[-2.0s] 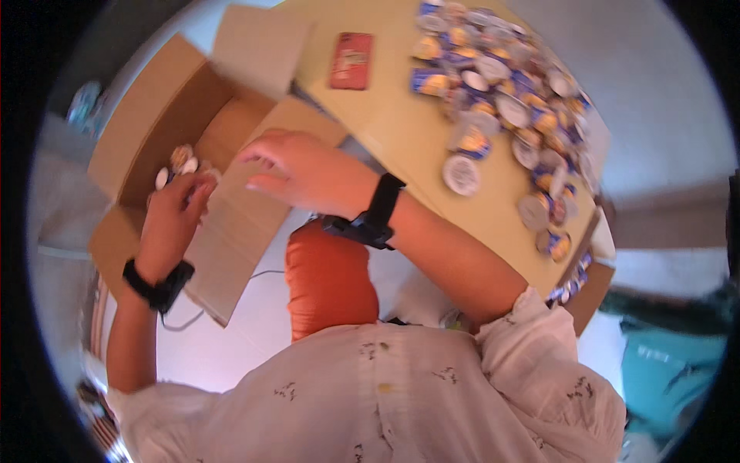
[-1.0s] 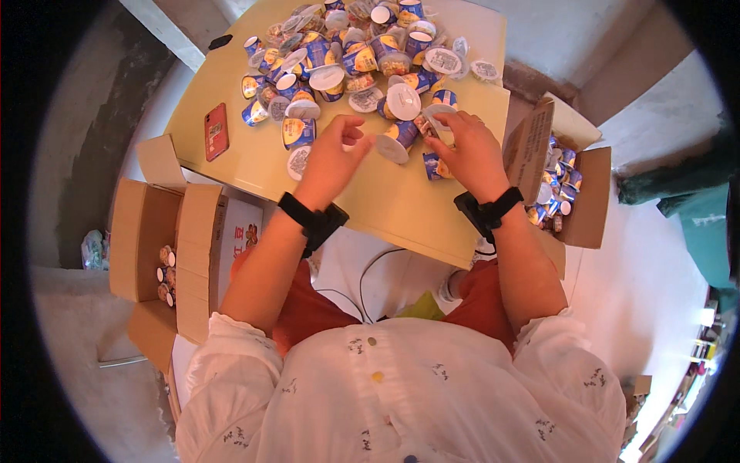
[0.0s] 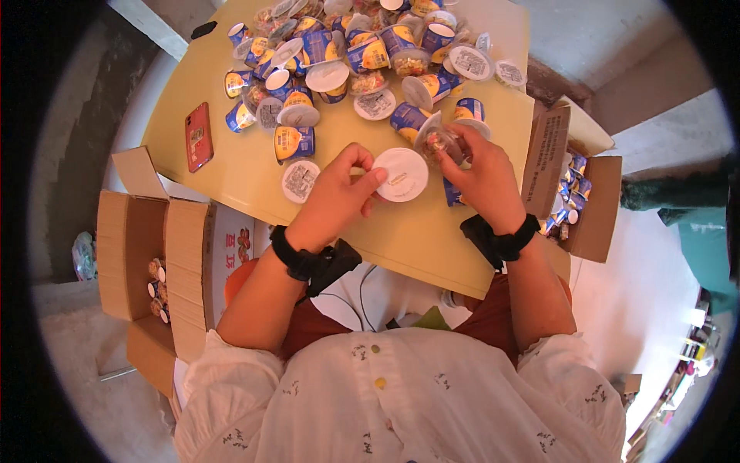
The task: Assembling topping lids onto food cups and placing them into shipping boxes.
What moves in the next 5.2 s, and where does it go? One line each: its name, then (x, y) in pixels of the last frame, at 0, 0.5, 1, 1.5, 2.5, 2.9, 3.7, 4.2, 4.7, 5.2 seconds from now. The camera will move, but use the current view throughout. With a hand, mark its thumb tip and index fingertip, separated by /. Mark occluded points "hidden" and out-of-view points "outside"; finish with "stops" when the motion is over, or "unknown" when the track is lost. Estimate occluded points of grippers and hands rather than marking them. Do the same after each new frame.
blue and yellow food cup: (400, 175) (396, 196) stops
clear topping lid with cereal: (437, 141) (430, 138) (384, 161) (352, 153) (333, 161) (337, 160) (346, 160) (348, 161) (300, 164) (301, 169)
small wrapped plastic spoon: hidden hidden hidden hidden hidden hidden hidden (279, 28) (244, 53) (242, 64)
left hand: (382, 173)/(373, 177) (378, 170)/(362, 140) (407, 191)/(384, 132) (376, 165)/(345, 126) (349, 163)/(327, 138) (353, 163)/(330, 140) (364, 165)/(337, 141) (364, 168)/(338, 142) (316, 162)/(289, 144) (317, 169)/(288, 151)
right hand: (439, 155)/(448, 131) (436, 153)/(445, 115) (417, 178)/(415, 139) (425, 142)/(409, 104) (293, 59)/(309, 40) (286, 53)/(296, 37) (303, 22)/(292, 16) (275, 36)/(269, 26) (241, 63)/(247, 64) (241, 65)/(257, 60)

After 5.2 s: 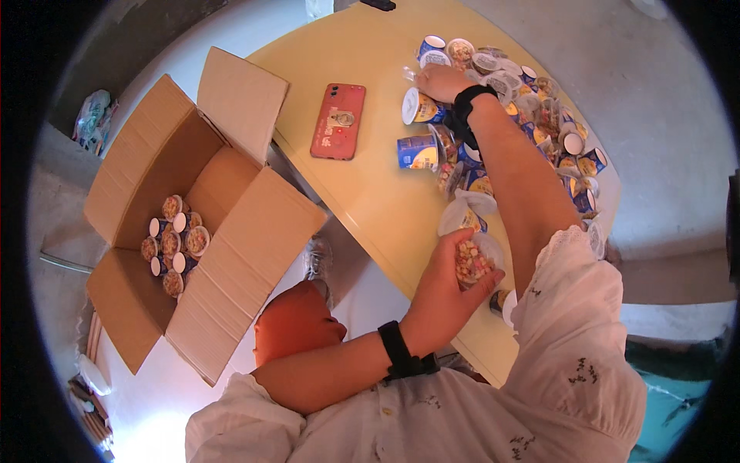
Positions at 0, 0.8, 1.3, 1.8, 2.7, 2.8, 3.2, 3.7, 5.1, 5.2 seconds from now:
blue and yellow food cup: (504, 304) (504, 304) (504, 304) (504, 304) (504, 304) (504, 304) (499, 322) (498, 321) (509, 316) (505, 318)
clear topping lid with cereal: (476, 260) (499, 270) (490, 277) (495, 286) (508, 316) (508, 316) (505, 315) (504, 315) (531, 321) (528, 322)
small wrapped plastic spoon: (412, 75) (555, 290) (508, 314) (503, 314) hidden hidden hidden hidden hidden hidden
left hand: (497, 274)/(469, 232) (518, 287)/(500, 246) (507, 295)/(492, 253) (508, 307)/(499, 262) (506, 338)/(526, 289) (504, 338)/(525, 291) (499, 336)/(514, 295) (497, 336)/(511, 294) (521, 315)/(513, 296) (520, 311)/(514, 302)
right hand: (415, 78)/(424, 82) (561, 303)/(563, 290) (521, 320)/(518, 314) (513, 319)/(515, 314) (527, 315)/(518, 301) (526, 314)/(518, 299) (523, 315)/(515, 298) (523, 314)/(516, 297) (532, 320)/(534, 307) (530, 320)/(533, 307)

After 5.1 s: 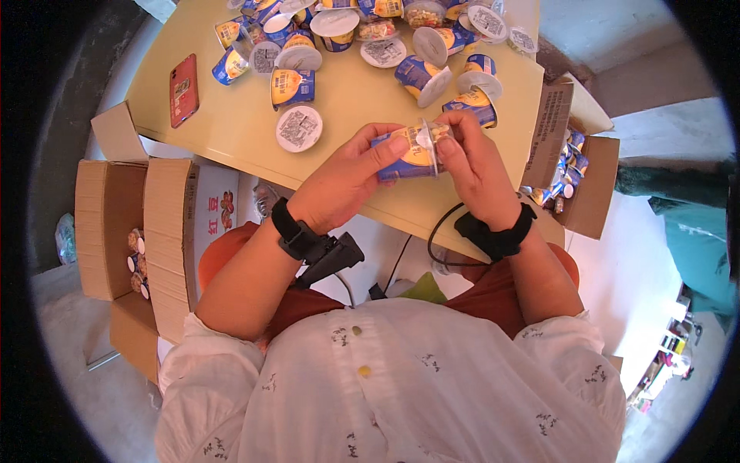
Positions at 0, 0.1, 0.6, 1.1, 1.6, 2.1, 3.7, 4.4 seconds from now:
blue and yellow food cup: (404, 153) (400, 157) (402, 159) (401, 149) (402, 156) (408, 146) (96, 197) (138, 242)
clear topping lid with cereal: (439, 146) (435, 149) (444, 150) (441, 141) (442, 146) (448, 137) (90, 161) (139, 229)
left hand: (401, 141)/(404, 129) (397, 137)/(410, 135) (418, 161)/(408, 141) (414, 155)/(404, 120) (410, 148)/(410, 135) (416, 142)/(409, 118) (77, 205)/(98, 183) (129, 232)/(135, 223)
right hand: (435, 143)/(438, 128) (431, 143)/(436, 129) (439, 150)/(438, 128) (443, 132)/(435, 125) (437, 145)/(437, 126) (453, 136)/(442, 119) (89, 144)/(102, 123) (132, 225)/(140, 207)

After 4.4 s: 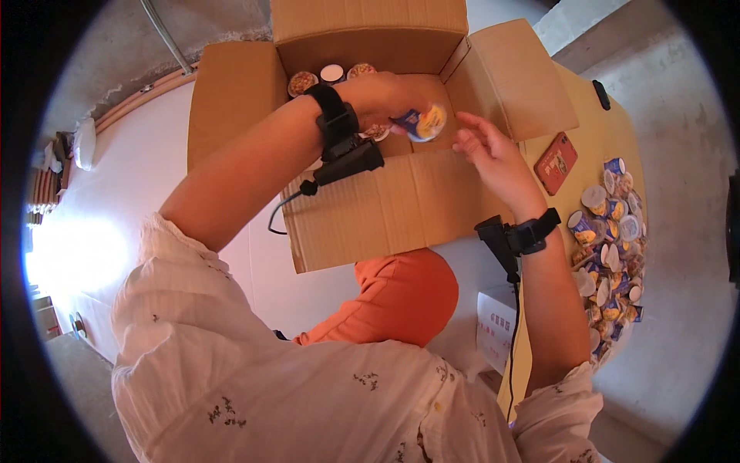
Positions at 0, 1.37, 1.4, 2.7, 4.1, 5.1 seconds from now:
blue and yellow food cup: (563, 374) (563, 374) (563, 374) (563, 374) (552, 360) (551, 341)
clear topping lid with cereal: (605, 355) (605, 355) (605, 355) (605, 355) (609, 358) (571, 358)
left hand: (434, 110)/(429, 106) (386, 161)/(395, 156) (385, 162)/(394, 157) (598, 399)/(591, 382) (549, 352)/(583, 338) (541, 341)/(563, 334)
right hand: (459, 131)/(459, 122) (440, 145)/(434, 133) (440, 145)/(435, 133) (595, 376)/(601, 358) (584, 359)/(594, 352) (566, 360)/(569, 354)

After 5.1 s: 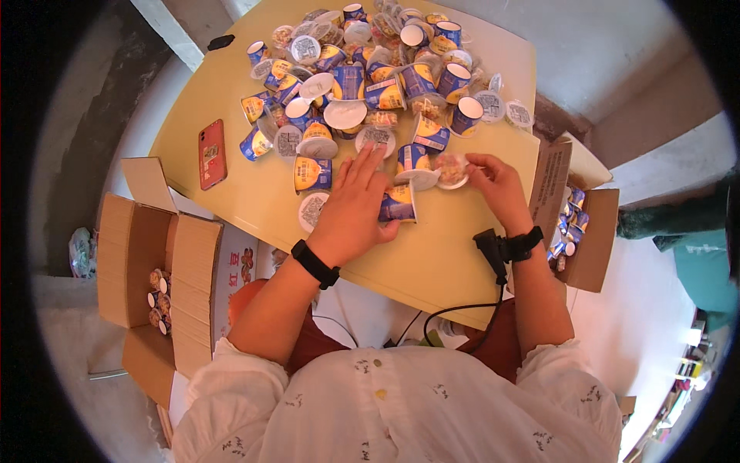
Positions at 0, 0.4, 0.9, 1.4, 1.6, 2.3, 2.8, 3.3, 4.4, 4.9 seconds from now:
blue and yellow food cup: (398, 204) (379, 200) (385, 201) (385, 202) (384, 203) (388, 202) (388, 208) (389, 220) (390, 235) (390, 235)
clear topping lid with cereal: (451, 171) (436, 177) stops
small wrapped plastic spoon: (495, 83) (495, 83) (482, 74) hidden hidden hidden hidden (435, 197) (392, 233) (393, 233)
small clear plastic spoon packet: hidden hidden hidden hidden hidden hidden hidden (465, 193) (459, 182) (470, 179)
left hand: (389, 219)/(387, 187) (373, 218)/(365, 185) (379, 222)/(376, 182) (380, 222)/(375, 182) (379, 222)/(373, 182) (383, 223)/(375, 190) (383, 228)/(382, 189) (394, 251)/(381, 204) (374, 239)/(381, 230) (380, 251)/(383, 240)
right hand: (467, 169)/(466, 159) (484, 149)/(484, 140) (476, 80)/(475, 64) (468, 87)/(462, 78) (469, 96)/(464, 90) (433, 64)/(433, 63) (477, 132)/(479, 119) (450, 198)/(451, 183) (459, 183)/(449, 168) (472, 182)/(473, 155)

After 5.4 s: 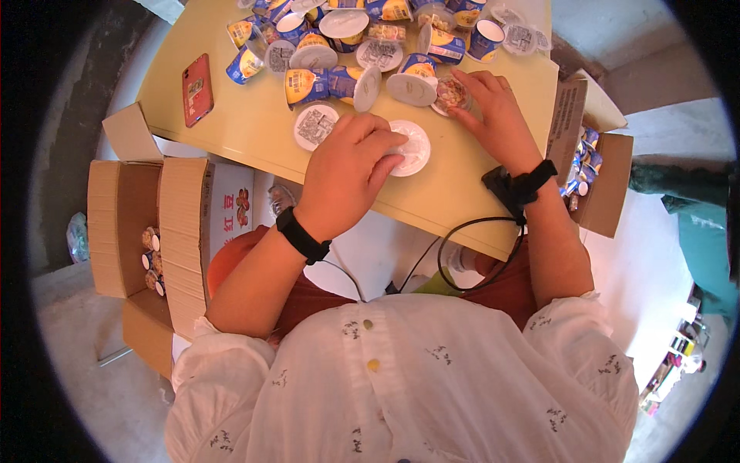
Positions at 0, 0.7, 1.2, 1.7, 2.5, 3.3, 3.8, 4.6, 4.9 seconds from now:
blue and yellow food cup: (405, 148) (403, 148) (399, 152) (404, 153) (403, 151) (403, 151) (402, 149) (410, 145) (409, 133)
clear topping lid with cereal: (451, 95) (444, 108) (403, 144) (405, 145) (402, 144) (402, 145) (402, 143) (410, 149) (409, 136)
left hand: (393, 164)/(400, 140) (398, 168)/(394, 128) (408, 188)/(386, 104) (412, 184)/(395, 115) (409, 182)/(393, 118) (418, 179)/(392, 114) (418, 178)/(385, 115) (417, 187)/(401, 110) (420, 183)/(393, 91)
right hand: (456, 109)/(456, 75) (451, 132)/(463, 90) (412, 166)/(417, 122) (410, 169)/(413, 123) (406, 173)/(407, 124) (417, 170)/(412, 123) (419, 163)/(412, 134) (441, 135)/(417, 137) (442, 131)/(420, 118)

